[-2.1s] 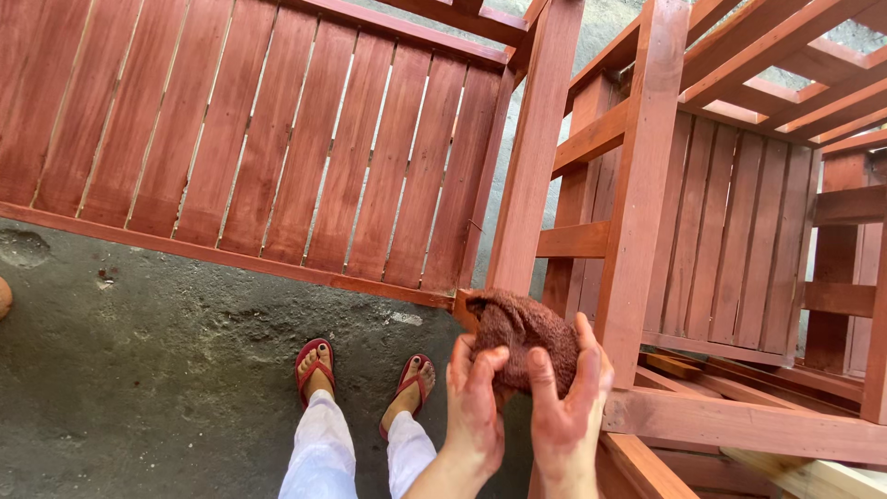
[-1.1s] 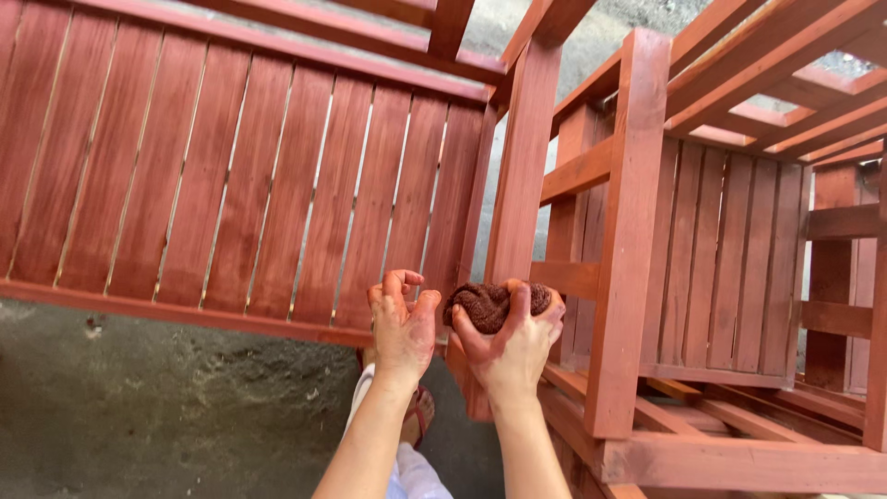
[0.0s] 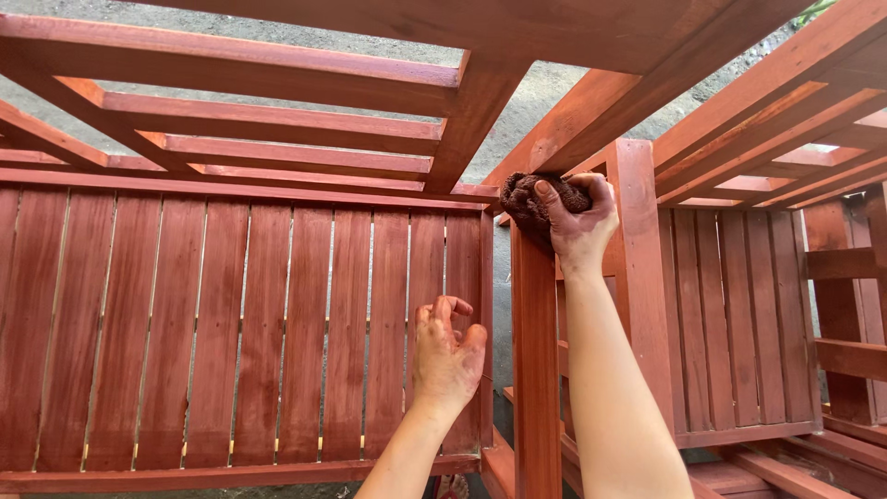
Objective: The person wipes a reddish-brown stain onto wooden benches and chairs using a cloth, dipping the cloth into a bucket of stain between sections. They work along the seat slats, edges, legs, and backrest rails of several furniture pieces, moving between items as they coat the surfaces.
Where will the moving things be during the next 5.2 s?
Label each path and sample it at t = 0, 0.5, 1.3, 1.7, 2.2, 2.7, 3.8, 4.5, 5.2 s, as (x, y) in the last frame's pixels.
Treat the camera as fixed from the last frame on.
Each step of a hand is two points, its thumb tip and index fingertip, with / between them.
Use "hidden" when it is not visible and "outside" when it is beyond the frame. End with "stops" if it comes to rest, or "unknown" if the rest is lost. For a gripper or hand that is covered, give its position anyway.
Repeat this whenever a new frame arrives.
brown stain-soaked cloth: (541, 205) (539, 323) (525, 198) (516, 300) (515, 469) outside (398, 445) (450, 446) (490, 468)
left hand: (472, 331)/(465, 314) (475, 318)/(471, 305) (464, 307)/(459, 294) (473, 341)/(469, 328) (464, 413)/(458, 399) (503, 449)/(504, 420) (384, 443)/(368, 452) (417, 427)/(422, 381) (533, 475)/(477, 433)
right hand: (541, 184)/(565, 183) (536, 325)/(580, 301) (503, 211)/(565, 184) (497, 315)/(543, 282) (489, 479)/(531, 449) outside/(637, 473) (498, 426)/(470, 379) (479, 387)/(454, 384) (591, 406)/(586, 394)

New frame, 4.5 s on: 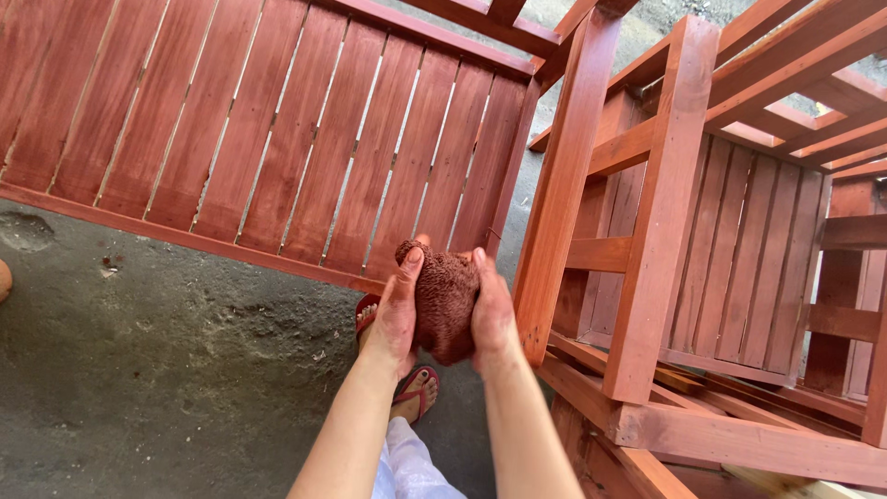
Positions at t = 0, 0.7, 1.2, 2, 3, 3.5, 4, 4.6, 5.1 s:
brown stain-soaked cloth: (442, 298) (473, 333) (505, 211) (509, 96) (566, 281) (489, 368) (513, 241) (567, 76) (530, 143)
left hand: (421, 252)/(429, 236) (513, 343)/(467, 305) (535, 213)/(503, 196) (537, 88)/(510, 86) (533, 231)/(507, 192) (446, 209)/(439, 185) (452, 199)/(450, 183) (465, 154)/(464, 143) (458, 141)/(461, 128)
right hand: (483, 250)/(457, 253) (584, 300)/(581, 290) (586, 257)/(581, 248) (587, 247)/(580, 238) (671, 288)/(592, 223) (487, 368)/(509, 353) (502, 237)/(525, 229) (564, 64)/(578, 60) (520, 143)/(532, 123)

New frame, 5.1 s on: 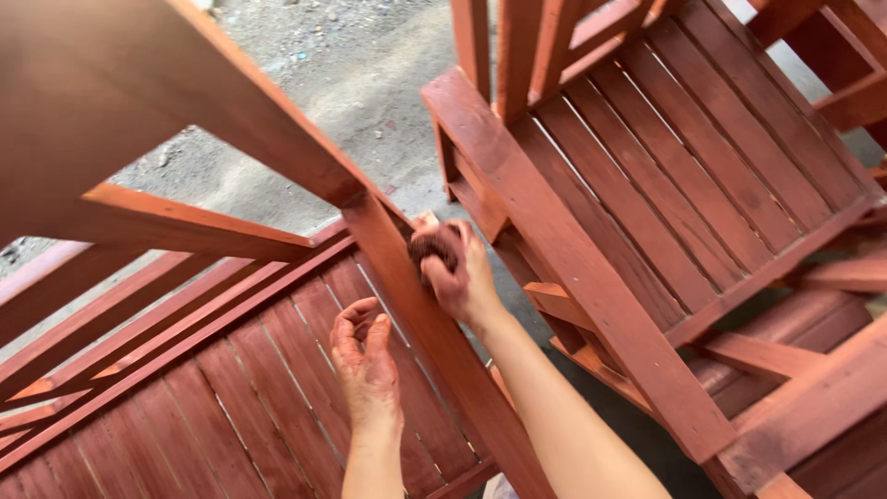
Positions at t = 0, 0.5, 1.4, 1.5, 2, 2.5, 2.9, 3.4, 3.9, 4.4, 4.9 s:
brown stain-soaked cloth: (435, 252) (517, 427) (539, 444) (541, 449) (534, 427) (531, 383) (515, 344) (502, 330) (506, 326) (562, 357) (585, 422)
left hand: (385, 316)/(377, 303) (390, 332)/(382, 318) (424, 439)/(413, 424) (428, 450)/(416, 435) (426, 452)/(418, 437) (468, 454)/(463, 439) (463, 423)/(462, 411) (479, 384)/(478, 376) (465, 366)/(461, 357) (484, 346)/(481, 335) (493, 374)/(489, 366)
right hand: (429, 261)/(421, 238) (509, 441)/(503, 404) (528, 457)/(528, 424) (537, 465)/(535, 432) (544, 423)/(533, 391) (526, 382)/(527, 359) (511, 341)/(508, 322) (492, 320)/(489, 310) (499, 319)/(496, 309) (562, 359)/(577, 343) (551, 393)/(576, 445)

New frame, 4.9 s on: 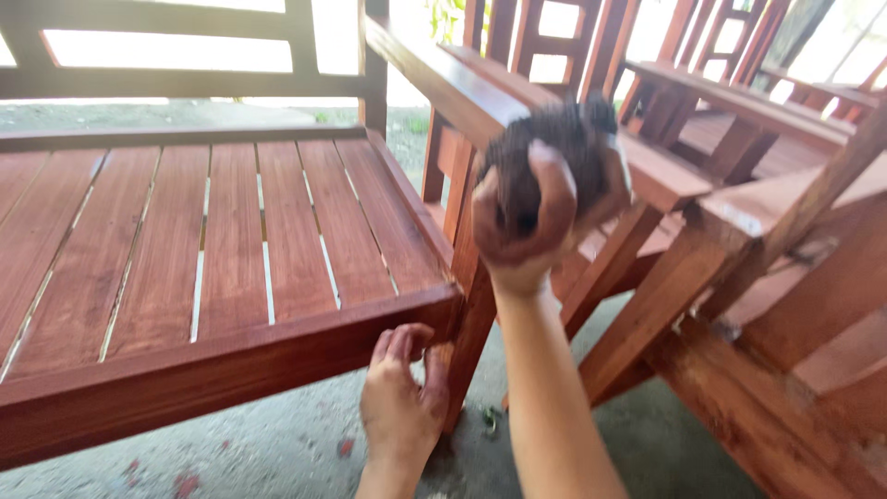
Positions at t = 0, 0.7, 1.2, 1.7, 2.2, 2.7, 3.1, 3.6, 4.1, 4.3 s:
brown stain-soaked cloth: (547, 164) (508, 249) (504, 285) (452, 436) (419, 453) (488, 359) (434, 410) (464, 474) (450, 445) (456, 446)
left hand: (430, 350)/(426, 338) (420, 334)/(416, 314) (404, 362)/(403, 348) (382, 404)/(381, 391) (330, 417)/(326, 402) (357, 416)/(356, 399) (337, 428)/(338, 410) (350, 414)/(350, 397) (348, 418)/(351, 401) (345, 423)/(347, 404)
right hand: (509, 168)/(538, 148) (474, 261)/(498, 242) (473, 294)/(497, 286) (429, 445)/(453, 428) (403, 472)/(393, 448) (446, 372)/(439, 355) (409, 439)/(410, 425) (475, 463)/(475, 440) (465, 416)/(491, 417) (467, 418)/(495, 424)

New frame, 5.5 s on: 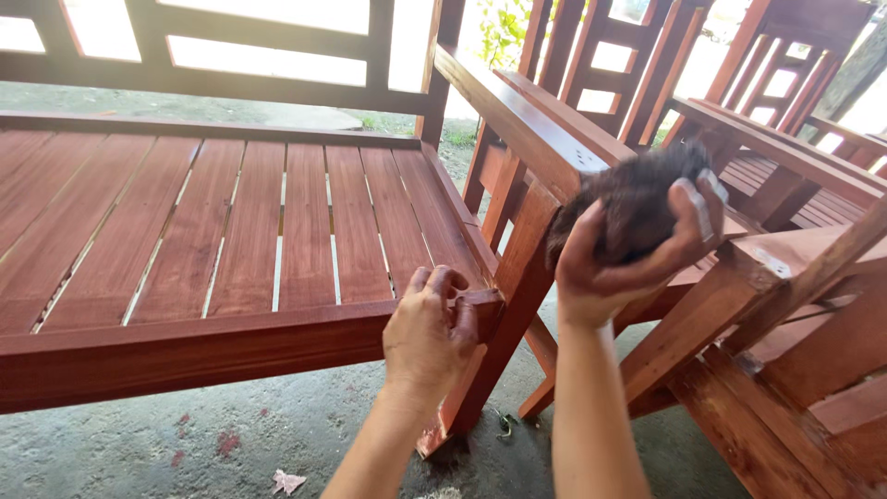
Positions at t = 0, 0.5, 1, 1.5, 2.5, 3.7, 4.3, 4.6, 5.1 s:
brown stain-soaked cloth: (635, 205) (518, 348) (548, 353) (613, 252) (387, 323) (397, 383) (470, 328) (447, 341) (392, 371)
left hand: (462, 297)/(460, 284) (456, 294)/(454, 276) (427, 296)/(425, 279) (438, 295)/(435, 279) (130, 312)/(130, 300) (289, 317)/(290, 300) (285, 319)/(288, 302) (292, 317)/(292, 302) (201, 335)/(205, 321)
right hand: (602, 206)/(673, 191) (488, 357)/(521, 344) (537, 354)/(567, 343) (601, 243)/(624, 218) (351, 331)/(369, 338) (396, 394)/(417, 383) (446, 343)/(477, 322) (441, 348)/(469, 323) (376, 387)/(401, 364)

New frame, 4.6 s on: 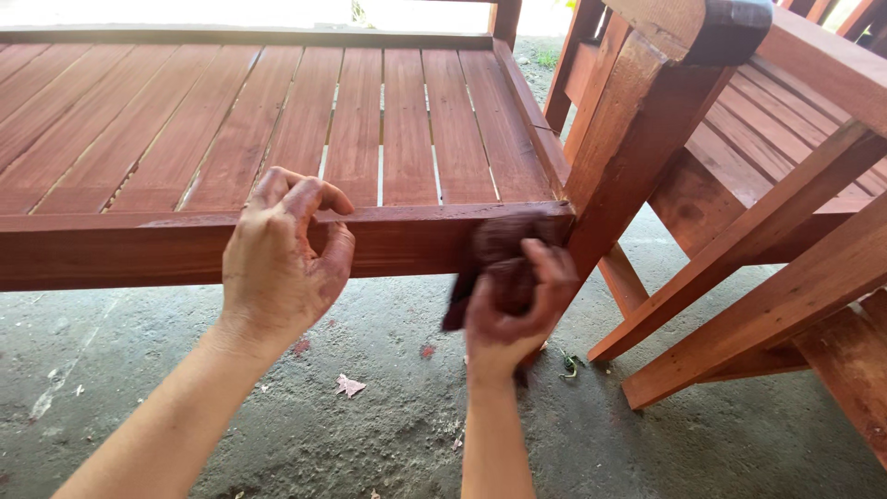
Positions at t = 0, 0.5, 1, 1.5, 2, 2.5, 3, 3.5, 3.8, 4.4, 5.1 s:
brown stain-soaked cloth: (506, 266) (445, 292) (563, 231) (234, 259) (243, 256) (404, 218) (228, 235) (81, 249) outside (48, 229) (449, 270)
left hand: (339, 225)/(339, 210) (255, 236)/(257, 222) (151, 295)/(157, 281) (93, 284)/(90, 266) outside (93, 302)/(75, 276) (84, 345)/(64, 307) outside outside outside outside
right hand: (500, 274)/(532, 247) (429, 307)/(454, 286) (524, 240)/(560, 221) (192, 270)/(161, 251) (242, 280)/(209, 285) (427, 258)/(404, 271) (268, 250)/(246, 278) (102, 290)/(90, 288) outside (51, 292)/(50, 290) (464, 318)/(449, 321)

